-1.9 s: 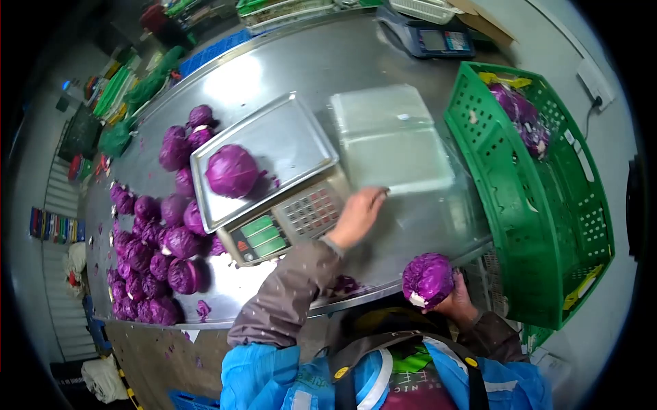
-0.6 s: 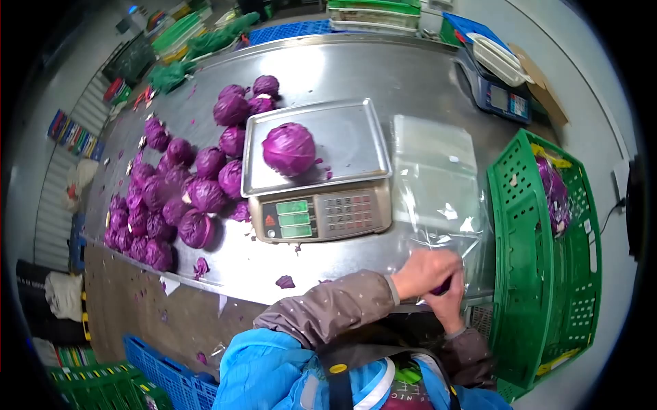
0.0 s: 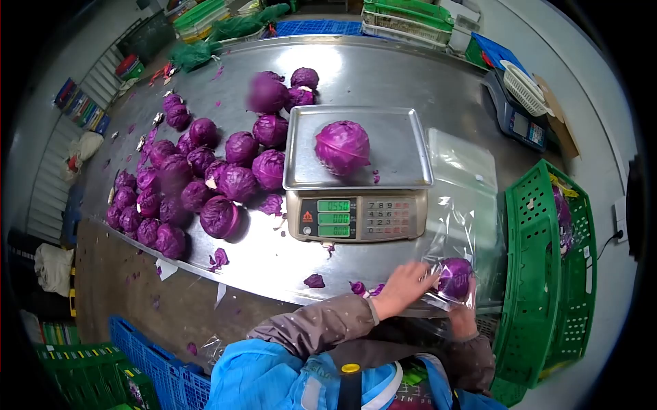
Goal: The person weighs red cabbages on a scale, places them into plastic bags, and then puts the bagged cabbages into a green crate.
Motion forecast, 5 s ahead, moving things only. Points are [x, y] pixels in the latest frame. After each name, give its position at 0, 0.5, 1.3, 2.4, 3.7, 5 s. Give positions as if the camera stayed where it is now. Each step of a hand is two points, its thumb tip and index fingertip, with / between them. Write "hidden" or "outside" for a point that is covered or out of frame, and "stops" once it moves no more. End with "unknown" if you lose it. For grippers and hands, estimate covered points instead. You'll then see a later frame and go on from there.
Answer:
small red cabbage with white stem: [455, 278] [459, 248] stops
red cabbage with ragged leaves: [237, 182] [237, 182] [223, 183] [463, 316] [448, 311] [453, 274]
clear plastic bag: [450, 256] [441, 255] hidden [474, 276] [456, 270] [458, 271]
left hand: [425, 287]/[436, 277] [421, 307]/[419, 305] [391, 303]/[389, 306] [430, 297]/[414, 298] [447, 305]/[433, 302] [436, 317]/[425, 317]
right hand: [471, 274]/[454, 268] [443, 303]/[446, 297] [233, 195]/[212, 172] [471, 331]/[470, 301] [470, 305]/[460, 296] [461, 274]/[456, 263]

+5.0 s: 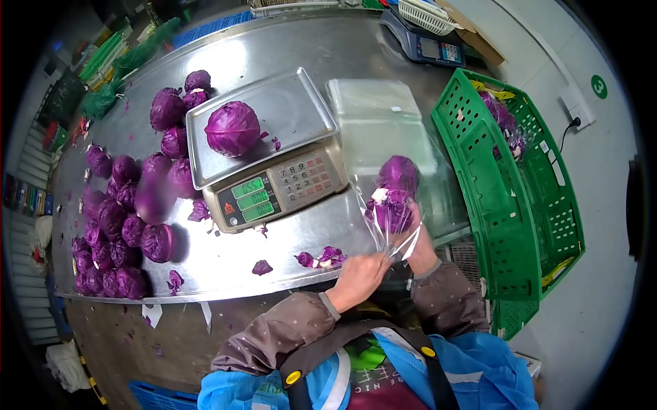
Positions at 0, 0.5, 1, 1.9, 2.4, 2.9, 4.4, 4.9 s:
small red cabbage with white stem: [398, 175] [398, 175] [398, 175] [398, 175] [376, 249] [354, 225] [489, 125] [536, 176]
red cabbage with ragged leaves: [390, 210] [362, 216] [362, 216] [362, 216] [352, 219] [319, 245] [444, 117] [535, 148]
clear plastic bag: [391, 205] [377, 216] [372, 222] [370, 215] [367, 210] [338, 234] [456, 120] [536, 163]
left hand: [390, 261]/[380, 265] [353, 273]/[359, 280] [347, 278]/[356, 282] [349, 266]/[363, 259] [295, 148]/[314, 147] [277, 225]/[288, 245] [409, 76]/[420, 95] [493, 139]/[484, 139]
right hand: [402, 208]/[394, 199] [384, 255]/[392, 237] [358, 293]/[361, 287] [394, 263]/[385, 259] [476, 159]/[461, 160] [387, 208]/[385, 222] [503, 135]/[497, 104] [547, 174]/[541, 181]

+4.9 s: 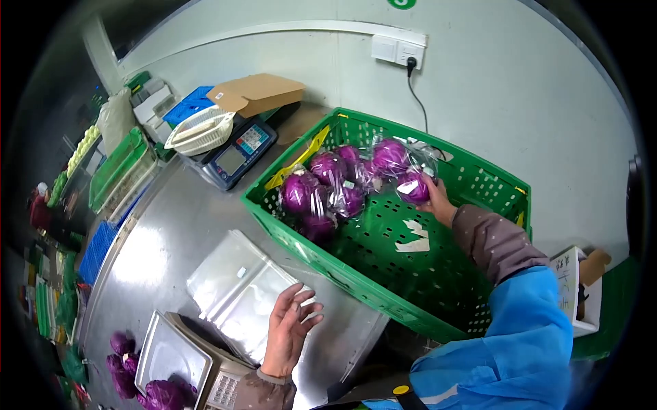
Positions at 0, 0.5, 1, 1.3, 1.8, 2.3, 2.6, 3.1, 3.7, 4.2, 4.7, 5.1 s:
round bright red cabbage: [164, 396] [164, 396] [164, 396] [155, 384] [172, 261] [248, 206] [243, 218] stops
large red cabbage: outside outside outside outside outside outside [165, 393] stops
red cabbage with white stem: outside outside outside outside outside outside outside outside outside outside outside [353, 404]
left hand: [297, 303]/[301, 286] [266, 366]/[267, 354] outside outside outside outside [157, 396]/[146, 388] outside outside outside outside [261, 335]/[260, 330]
right hand: [423, 174]/[425, 176] [392, 156]/[399, 151] outside/[144, 392] [157, 399]/[140, 372] [166, 266]/[175, 240] [240, 209]/[249, 183] [194, 247]/[193, 229] [239, 383]/[236, 374] outside outside outside [363, 403]/[352, 389]

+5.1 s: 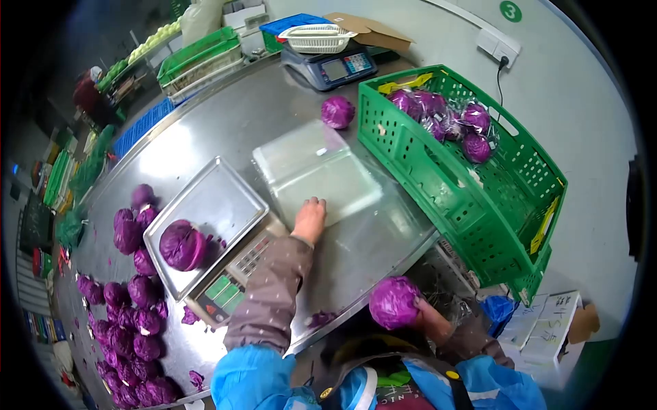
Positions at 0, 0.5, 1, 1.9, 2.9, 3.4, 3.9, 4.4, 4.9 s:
large red cabbage: [182, 245] [182, 245] [182, 245] [182, 245] [182, 245] [182, 238] [346, 302] [371, 276] [361, 272]
red cabbage with white stem: [395, 302] [416, 295] [368, 259] [363, 263] [352, 228] stops
clear plastic bag: [323, 182] [322, 181] [353, 235] [348, 253] [356, 247] [356, 241] [355, 235] [359, 253] [350, 251]
left hand: [321, 213]/[322, 207] [334, 205]/[335, 200] [368, 260]/[372, 250] [331, 291]/[325, 278] [345, 309]/[344, 293] [351, 304]/[350, 301] [339, 301]/[339, 294] [337, 274]/[335, 275] [342, 288]/[335, 287]
right hand: [409, 300]/[397, 288] [430, 294]/[414, 282] [368, 267]/[380, 231] [381, 250]/[363, 253] [304, 333]/[276, 307] [194, 262]/[161, 232] [373, 308]/[338, 257] [380, 278]/[382, 253] [356, 293]/[368, 253]

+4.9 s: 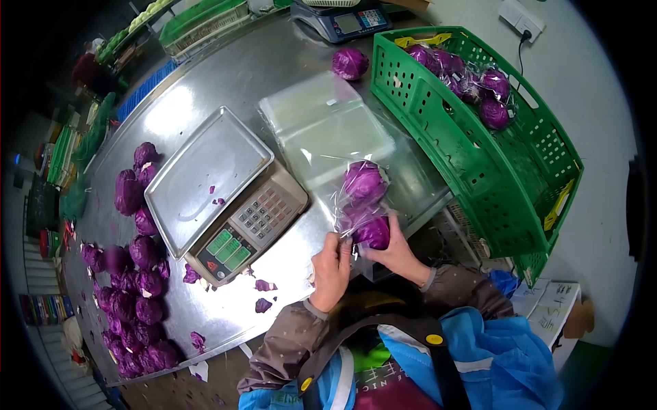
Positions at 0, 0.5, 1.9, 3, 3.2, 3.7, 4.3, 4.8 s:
large red cabbage: [370, 229] [358, 226] [358, 226] [337, 232] [330, 217] [328, 264] [326, 262] [317, 248]
red cabbage with white stem: [364, 181] [364, 181] [364, 181] [376, 234] [373, 213] [342, 216] [327, 215] [322, 199]
clear plastic bag: [359, 205] [350, 212] [365, 222] [350, 216] [341, 204] [336, 239] [318, 239] [319, 227]
left hand: [350, 243]/[342, 242] [329, 266]/[327, 259] [328, 299]/[330, 276] [254, 201]/[274, 204] [243, 196]/[264, 198] [294, 262]/[306, 276] [292, 271]/[283, 254] [315, 265]/[291, 229]
right hand: [364, 250]/[379, 208] [340, 281]/[339, 248] [453, 298]/[449, 288] [432, 148]/[418, 156] [423, 151]/[410, 168] [372, 206]/[377, 222] [344, 212]/[338, 198] [320, 190]/[314, 180]

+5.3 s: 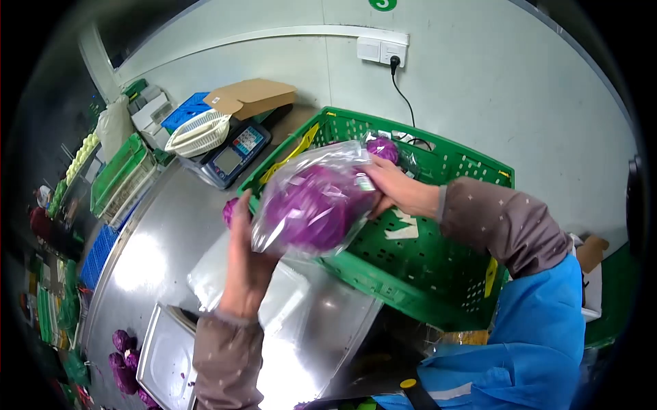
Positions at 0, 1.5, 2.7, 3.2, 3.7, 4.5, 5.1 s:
large red cabbage: [311, 208] hidden hidden hidden hidden hidden [350, 185]
red cabbage with white stem: [359, 190] hidden hidden hidden hidden hidden [395, 187]
dark red cabbage: outside outside [177, 392] [178, 370] [174, 370] [174, 371] [303, 346]
red cabbage with white stem: outside outside outside outside [171, 409] stops
clear plastic bag: [316, 198] hidden hidden hidden hidden hidden [361, 186]
left hand: [235, 205]/[258, 191] outside/[194, 408] outside outside outside/[151, 408] outside [250, 337]/[250, 332]
right hand: [357, 162]/[349, 165] [326, 197]/[318, 184] [158, 407]/[159, 386] [171, 385]/[164, 356] [180, 372]/[183, 348] [175, 384]/[167, 345] [312, 338]/[296, 332]

